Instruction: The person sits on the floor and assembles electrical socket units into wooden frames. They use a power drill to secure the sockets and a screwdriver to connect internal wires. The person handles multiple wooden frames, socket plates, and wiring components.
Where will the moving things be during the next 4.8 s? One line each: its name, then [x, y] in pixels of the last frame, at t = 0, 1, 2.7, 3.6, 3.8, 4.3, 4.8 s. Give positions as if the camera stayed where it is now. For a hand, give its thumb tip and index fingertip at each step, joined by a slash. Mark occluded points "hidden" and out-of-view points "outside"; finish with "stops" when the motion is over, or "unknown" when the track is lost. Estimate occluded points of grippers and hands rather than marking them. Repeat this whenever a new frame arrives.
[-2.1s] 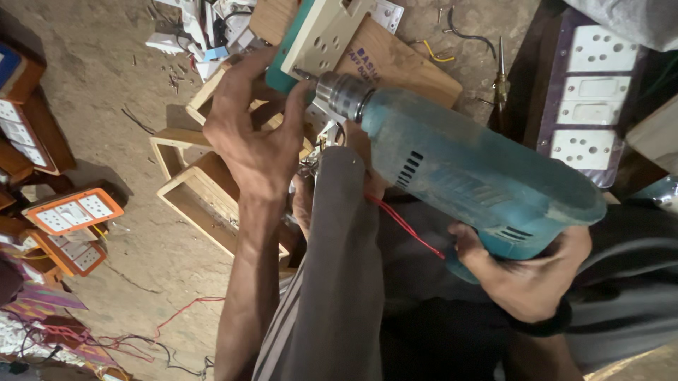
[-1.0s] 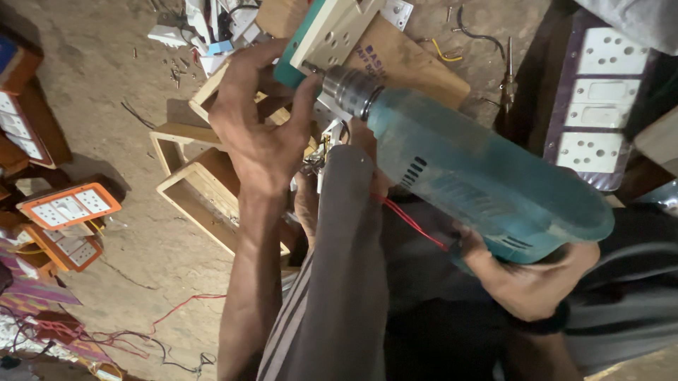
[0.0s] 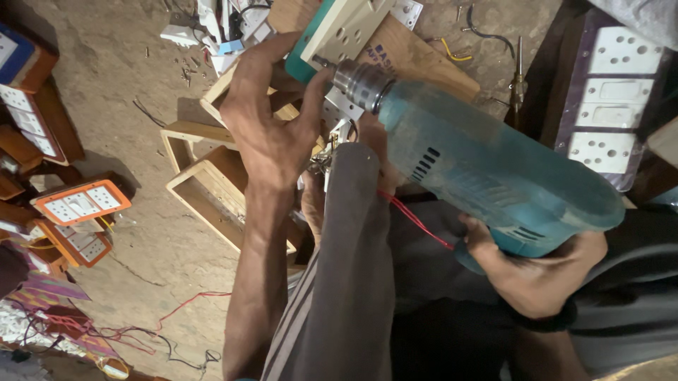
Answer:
teal power drill: [485, 169] [474, 163] [460, 61] [514, 61] stops
teal plastic frame: [308, 38] [309, 26] [221, 45] [350, 148] [362, 141] [339, 126] [339, 142]
cream socket plate: [347, 25] [347, 13] [225, 48] [366, 161] [376, 161] [410, 167] [417, 199]
left hand: [324, 70]/[299, 37] [330, 50]/[304, 12] [216, 137]/[199, 110] [310, 206]/[297, 190] [320, 206]/[311, 186] [278, 164]/[253, 139] [273, 161]/[250, 140]
right hand: [469, 234]/[569, 203] [468, 220]/[546, 185] [519, 137]/[498, 100] [334, 211]/[422, 104] [335, 200]/[436, 118] [358, 216]/[476, 119] [368, 238]/[485, 146]

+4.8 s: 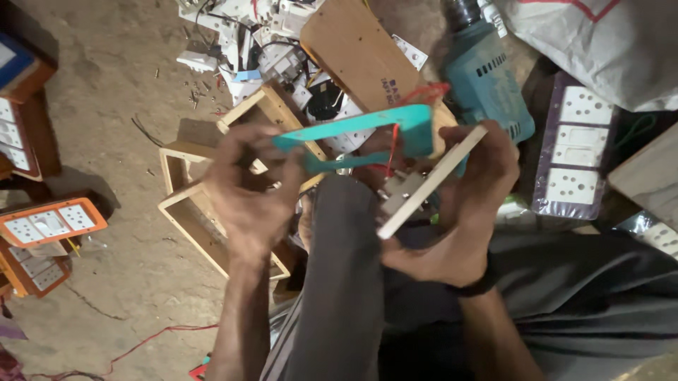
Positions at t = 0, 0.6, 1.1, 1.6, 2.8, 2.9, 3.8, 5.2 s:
teal plastic frame: [358, 139] [399, 133] [377, 113] [380, 141] [350, 95] [326, 82] [326, 109] [196, 351]
cream socket plate: [432, 182] [463, 209] [610, 249] hidden [541, 315] [469, 324] [403, 311] hidden
left hand: [295, 152]/[278, 129] [339, 141]/[335, 112] [315, 116]/[304, 91] [314, 130]/[312, 102] [336, 112]/[326, 90] [334, 109]/[325, 86] [356, 127]/[354, 107] [267, 334]/[266, 310]
right hand: [381, 224]/[493, 133] [396, 220]/[507, 161] [516, 259]/[667, 165] [546, 277]/outside [476, 328]/[636, 173] [442, 349]/[588, 198] unknown

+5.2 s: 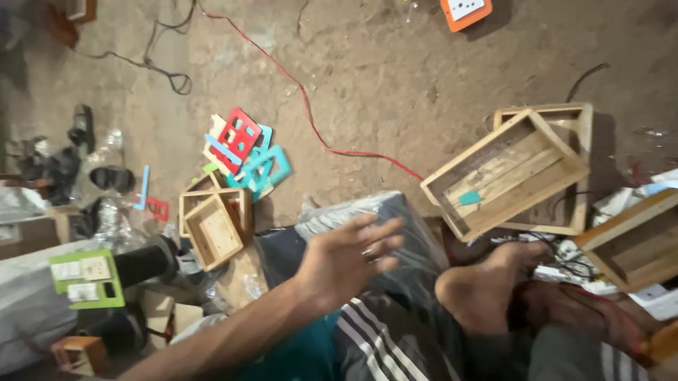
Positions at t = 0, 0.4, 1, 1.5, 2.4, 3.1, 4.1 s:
cream socket plate: hidden [663, 374] [582, 281] [584, 247] stops
small switch with red wire: hidden hidden [513, 241] [548, 225] [580, 249] [577, 284] [575, 295]
tester screwdriver: hidden hidden hidden hidden [544, 367] [600, 342] [615, 351]
left hand: [361, 238]/[371, 223] [504, 269]/[515, 234] [492, 241]/[498, 241] [492, 229]/[516, 201] [563, 223]/[565, 252] [573, 264]/[554, 286] [569, 275]/[552, 292]
right hand: [539, 323]/outside [577, 319]/outside [617, 313]/[596, 286] [499, 319]/[511, 314] outside/[556, 380] [628, 372]/[621, 368] [632, 375]/[639, 372]

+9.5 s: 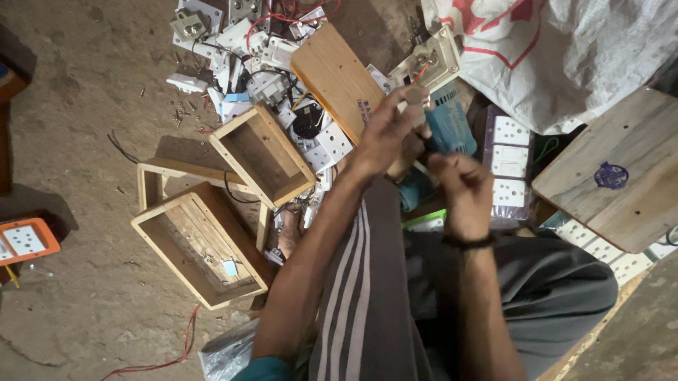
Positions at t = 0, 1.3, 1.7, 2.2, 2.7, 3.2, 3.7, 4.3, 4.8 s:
small switch with red wire: [415, 111] [417, 136] [414, 138] [421, 138] [416, 135] [379, 163] [384, 169] [379, 153] [387, 152]
tester screwdriver: [440, 164] [458, 174] [455, 175] [453, 160] [463, 156] [411, 157] [425, 156] [430, 183] [428, 189]
left hand: [423, 112]/[431, 98] [416, 108]/[427, 129] [419, 113]/[425, 129] [424, 103]/[426, 134] [417, 104]/[425, 127] [374, 141]/[380, 144] [381, 151]/[380, 155] [373, 144]/[377, 134] [390, 160]/[387, 139]
right hand: [441, 162]/[436, 176] [456, 171]/[456, 165] [450, 178]/[453, 162] [453, 179]/[451, 155] [464, 165]/[470, 148] [393, 162]/[400, 157] [414, 155]/[416, 151] [427, 184]/[424, 164] [424, 190]/[425, 169]

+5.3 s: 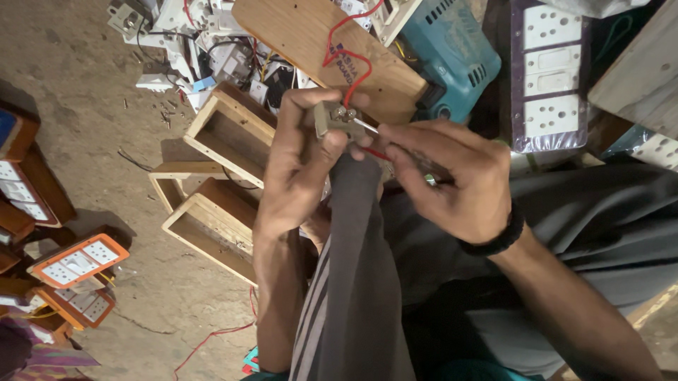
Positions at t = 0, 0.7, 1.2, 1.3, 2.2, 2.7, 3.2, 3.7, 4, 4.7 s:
small switch with red wire: [337, 120] [338, 121] [334, 127] [335, 127] [351, 134] [356, 129] [340, 131] [352, 136] [348, 139] [364, 123]
tester screwdriver: [403, 148] [403, 152] [416, 141] [415, 142] [422, 152] [425, 152] [417, 154] [421, 156] [420, 160] [402, 135]
left hand: [341, 132]/[337, 100] [355, 134]/[340, 102] [353, 139]/[347, 113] [355, 138]/[347, 115] [366, 134]/[360, 120] [368, 135]/[364, 112] [365, 132]/[352, 115] [363, 134]/[361, 128] [362, 136]/[363, 131] [377, 131]/[369, 107]
right hand: [396, 150]/[390, 124] [396, 155]/[392, 134] [409, 147]/[402, 124] [408, 146]/[400, 124] [414, 165]/[389, 133] [411, 163]/[393, 139] [407, 159]/[391, 135] [410, 163]/[395, 140] [407, 165]/[393, 139] [427, 158]/[399, 130]

